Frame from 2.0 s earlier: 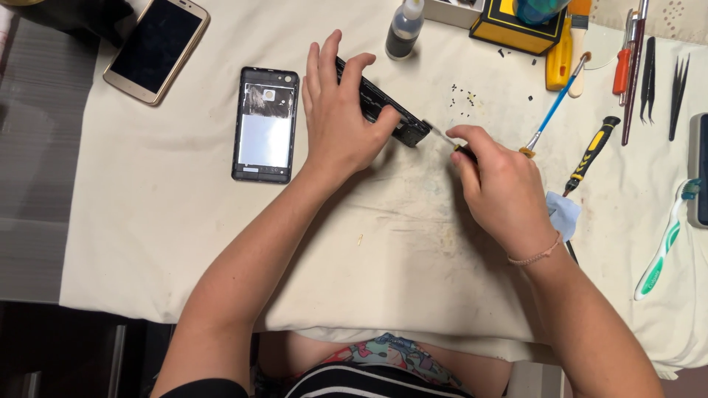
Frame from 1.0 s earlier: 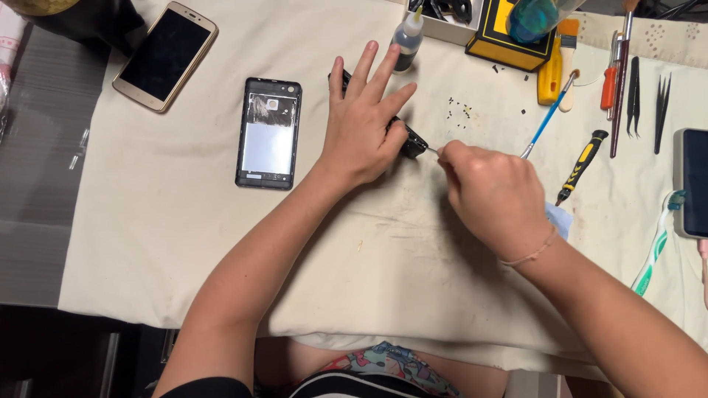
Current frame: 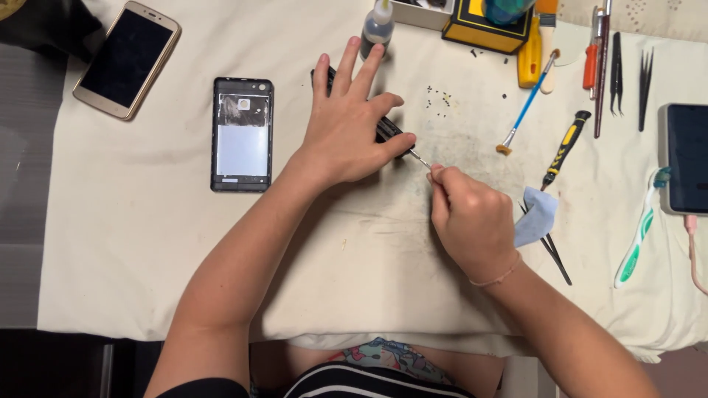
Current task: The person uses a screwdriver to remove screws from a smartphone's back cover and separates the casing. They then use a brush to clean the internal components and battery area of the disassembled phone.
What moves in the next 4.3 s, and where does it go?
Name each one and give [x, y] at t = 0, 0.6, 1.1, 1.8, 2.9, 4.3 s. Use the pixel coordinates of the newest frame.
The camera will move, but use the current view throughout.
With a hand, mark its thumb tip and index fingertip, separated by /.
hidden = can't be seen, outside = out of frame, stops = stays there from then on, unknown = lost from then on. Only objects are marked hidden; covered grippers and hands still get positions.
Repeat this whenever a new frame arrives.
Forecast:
black phone chassis with white label: [367, 113] [366, 114] [370, 111] [367, 111] [376, 110] [378, 151]
black plastic phone midframe: [379, 129] [379, 130] [384, 128] [382, 133] [364, 126] [314, 140]
black and yellow metal pry tool: [438, 175] [436, 179] [433, 177] [419, 177] hidden [472, 222]
left hand: [414, 138]/[400, 109] [412, 145]/[405, 106] [410, 145]/[407, 104] [405, 152]/[412, 93] [385, 156]/[400, 59] [365, 206]/[359, 121]
right hand: [438, 177]/[440, 185] [435, 180]/[440, 189] [426, 175]/[424, 169] [416, 179]/[428, 190] [413, 136]/[406, 119] [555, 247]/[558, 244]

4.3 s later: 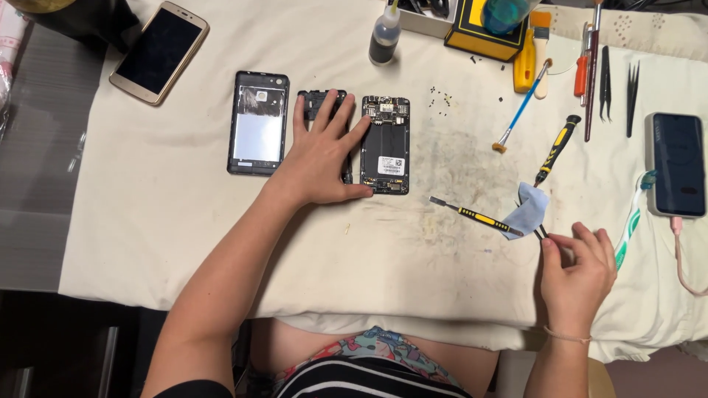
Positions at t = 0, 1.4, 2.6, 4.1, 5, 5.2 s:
phone motherboard: [386, 111] [386, 111] [386, 107] [384, 80] [392, 97] [392, 97]
black and yellow screwdriver: [556, 149] [552, 152] [460, 97] [451, 87] [573, 174] [581, 160]
light blue cleaning cloth: [527, 211] [283, 129] [272, 139] stops
left hand: [372, 195]/[369, 116] [292, 148]/[273, 108] [376, 116]/[372, 93] [365, 99]/[365, 90] [368, 158]/[360, 112] [367, 160]/[364, 114]
right hand: [550, 242]/[553, 239] [546, 147]/[584, 114] [464, 95]/[493, 91] [455, 86]/[485, 87] [552, 196]/[557, 191] [533, 176]/[545, 153]

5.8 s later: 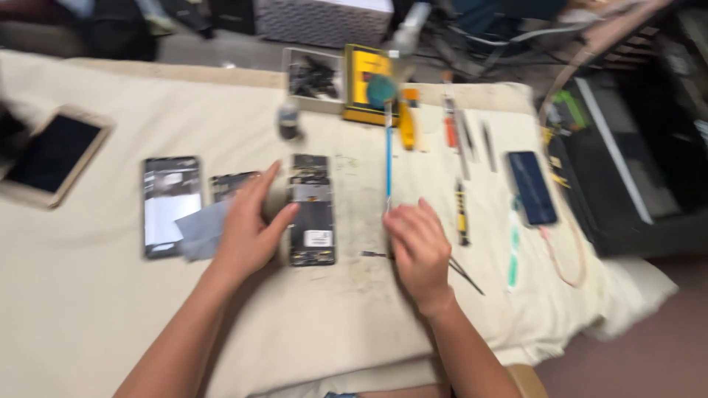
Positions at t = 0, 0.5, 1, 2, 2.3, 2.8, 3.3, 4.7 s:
blue double-ended brush: [388, 160] [224, 188] [203, 177] [277, 232] [281, 234] stops
needle-tip squeeze bottle with black tape: [289, 122] [289, 122] [305, 113] [380, 132] [361, 137] [367, 138] [368, 139] [365, 147]
left hand: [297, 209]/[278, 162] [191, 175]/[184, 158] [201, 174]/[195, 163] [287, 219]/[289, 207] [289, 222]/[294, 210] [291, 222]/[296, 210] [291, 223]/[296, 211] [294, 227]/[299, 213]
right hand: [390, 226]/[382, 218] [302, 212]/[294, 181] [316, 100]/[299, 111] [359, 150]/[399, 114] [347, 156]/[383, 113] [359, 157]/[390, 114] [362, 160]/[393, 116] [359, 167]/[386, 123]

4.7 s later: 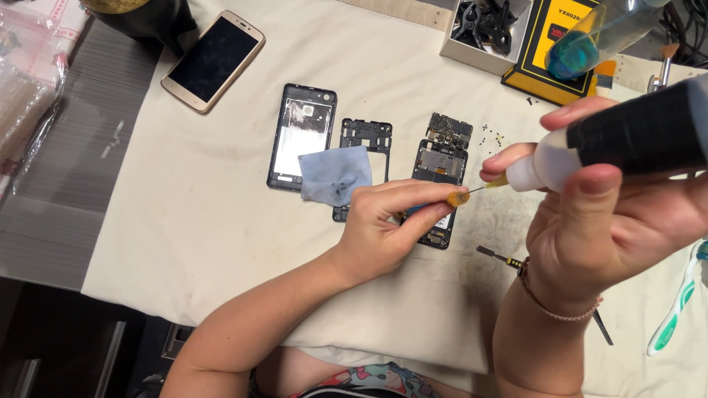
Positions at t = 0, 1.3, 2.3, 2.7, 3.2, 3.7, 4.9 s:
blue double-ended brush: [418, 208] [417, 206] [430, 208] [428, 200] [418, 187] [416, 178] [407, 172]
needle-tip squeeze bottle with black tape: [622, 138] [631, 158] [658, 69] [683, 78] [628, 72] [637, 55] [540, 62]
left hand: [446, 205]/[461, 192] [445, 202]/[459, 190] [441, 205]/[452, 200] [443, 202]/[451, 192] [433, 191]/[441, 179] [432, 181]/[438, 167] [373, 136]/[365, 122]
right hand: [605, 166]/outside [603, 189]/[671, 132] [641, 80]/outside [706, 81]/outside outside/[604, 49] [605, 65]/[602, 74] [452, 145]/[479, 106]

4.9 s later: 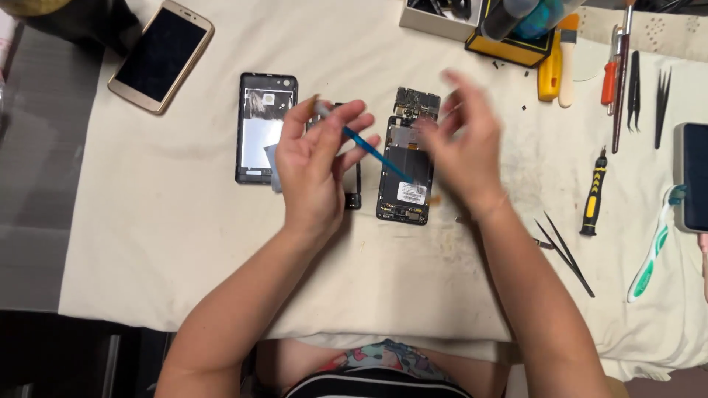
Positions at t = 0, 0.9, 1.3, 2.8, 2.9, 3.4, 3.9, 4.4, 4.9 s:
blue double-ended brush: [374, 153] [487, 119] [476, 123] [452, 127] [456, 123] [452, 132] [447, 145] [446, 151] [434, 177]
left hand: [333, 119]/[324, 105] [393, 230]/[384, 142] stops
right hand: [421, 119]/[442, 76] [461, 119]/[455, 131] [449, 121]/[442, 134] [425, 121]/[417, 134] [432, 119]/[423, 129] [428, 129]/[423, 141] [417, 146]/[411, 157] [408, 169]/[413, 164] [394, 191]/[388, 193]

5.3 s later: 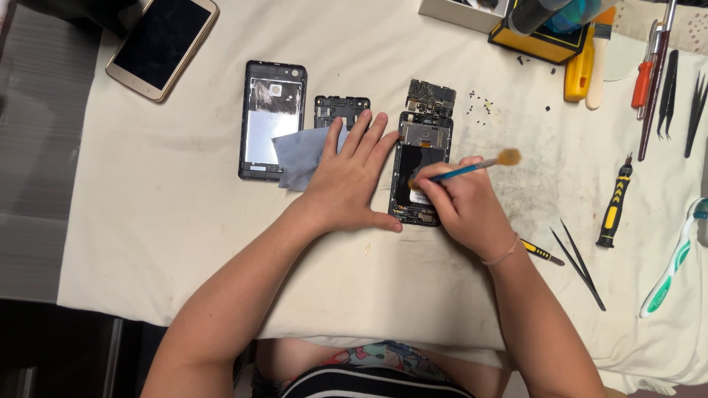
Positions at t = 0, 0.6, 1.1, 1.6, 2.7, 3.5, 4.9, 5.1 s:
blue double-ended brush: [461, 170] [470, 153] [487, 134] [483, 151] [502, 147] [482, 176] [457, 239] [457, 225]
right hand: [418, 178]/[413, 182] [421, 155]/[416, 158] [443, 147]/[437, 152] [432, 150]/[427, 149] [451, 161]/[444, 164] [444, 193]/[435, 196] [406, 220]/[398, 216] [411, 219]/[403, 219]

